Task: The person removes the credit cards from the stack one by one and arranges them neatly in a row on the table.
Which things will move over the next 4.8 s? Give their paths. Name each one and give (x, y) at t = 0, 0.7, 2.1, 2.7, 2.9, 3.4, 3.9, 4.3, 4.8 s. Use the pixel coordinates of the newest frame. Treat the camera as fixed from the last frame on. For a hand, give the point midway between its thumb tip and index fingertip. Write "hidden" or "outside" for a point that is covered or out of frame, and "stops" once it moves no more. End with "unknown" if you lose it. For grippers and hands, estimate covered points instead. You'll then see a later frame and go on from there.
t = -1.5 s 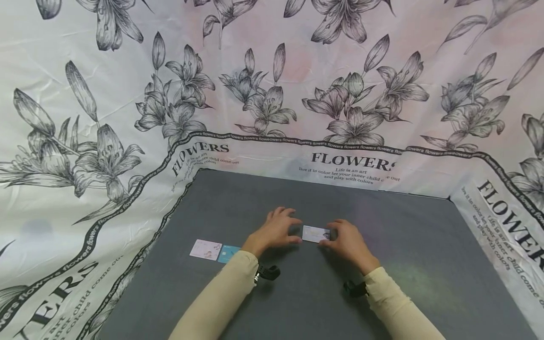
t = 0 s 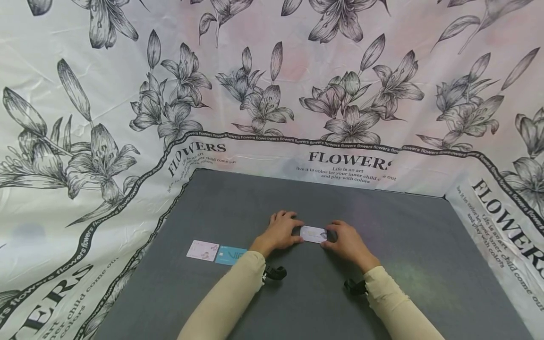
pale lavender card: (314, 234) (313, 233) (309, 230) (306, 231) (305, 231) (300, 235) (295, 240) (292, 241) (289, 243)
left hand: (308, 231) (307, 229) (303, 227) (300, 227) (299, 228) (294, 232) (289, 237) (286, 238) (283, 240)
right hand: (327, 236) (327, 233) (323, 230) (320, 231) (319, 231) (315, 236) (309, 241) (307, 243) (304, 244)

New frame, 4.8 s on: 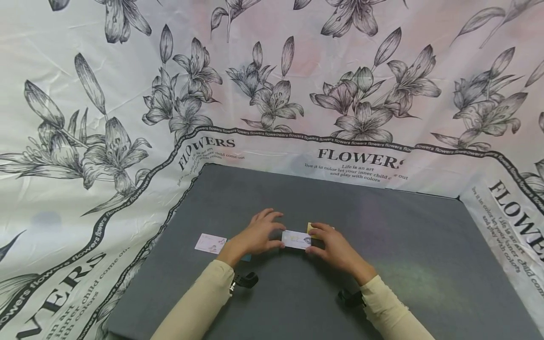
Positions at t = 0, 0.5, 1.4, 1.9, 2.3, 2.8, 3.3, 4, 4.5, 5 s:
pale lavender card: (297, 240) (292, 242) (277, 246) (271, 251) (268, 253) (266, 254) (265, 255) (264, 256) (264, 257) (269, 255)
left hand: (290, 237) (285, 238) (272, 242) (267, 246) (265, 249) (262, 250) (262, 251) (261, 252) (263, 249) (269, 243)
right hand: (311, 241) (307, 242) (294, 249) (288, 253) (285, 254) (282, 256) (281, 257) (281, 256) (281, 256) (293, 248)

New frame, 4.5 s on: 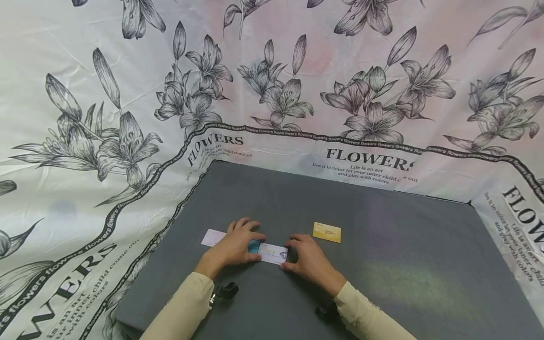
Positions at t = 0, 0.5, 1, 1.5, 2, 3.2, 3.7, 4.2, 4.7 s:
left hand: (269, 247) (275, 241) (287, 235) (296, 229) (306, 226) (321, 229) stops
right hand: (287, 254) (299, 247) (312, 240) (320, 235) (329, 233) (340, 233) stops

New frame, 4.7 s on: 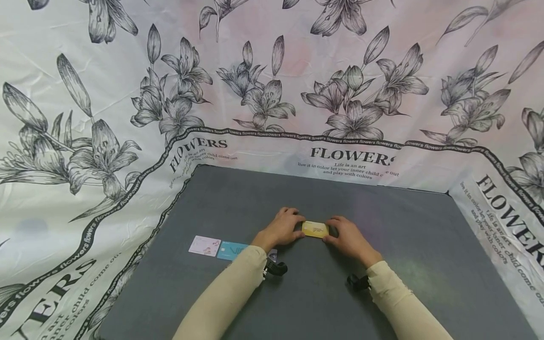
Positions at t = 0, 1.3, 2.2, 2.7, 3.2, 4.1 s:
yellow card: (315, 230) (314, 227) (313, 225) (314, 229) (311, 232) (305, 240)
left hand: (309, 226) (309, 223) (308, 221) (307, 225) (304, 228) (299, 237)

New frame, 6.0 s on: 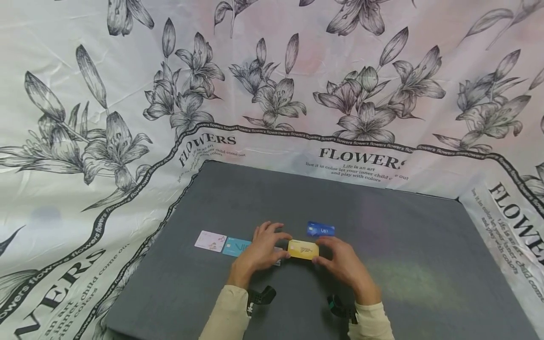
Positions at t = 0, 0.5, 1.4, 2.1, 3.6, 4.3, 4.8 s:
yellow card: (303, 250) (302, 253) (299, 257) stops
left hand: (294, 246) (293, 249) (292, 253) (290, 254) (290, 256) (294, 248) (302, 237)
right hand: (317, 250) (315, 254) (313, 258) (311, 261) (311, 263) (318, 254) (330, 242)

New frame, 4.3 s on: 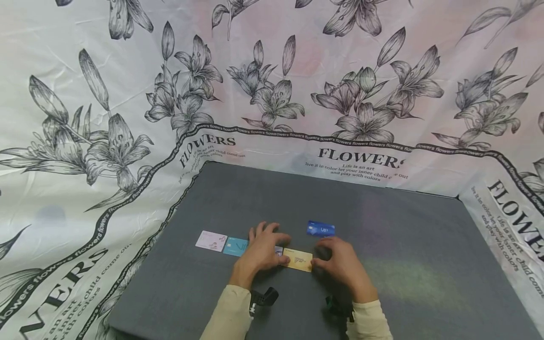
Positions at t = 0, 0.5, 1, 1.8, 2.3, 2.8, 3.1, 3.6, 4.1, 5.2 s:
left hand: (294, 247) (302, 237) (309, 231) (315, 223) (317, 224) (316, 225) (315, 225) (315, 226) (315, 225) (317, 221)
right hand: (318, 253) (330, 241) (337, 234) (342, 231) (342, 228) (338, 230) (335, 230) (335, 231) (334, 229) (337, 226)

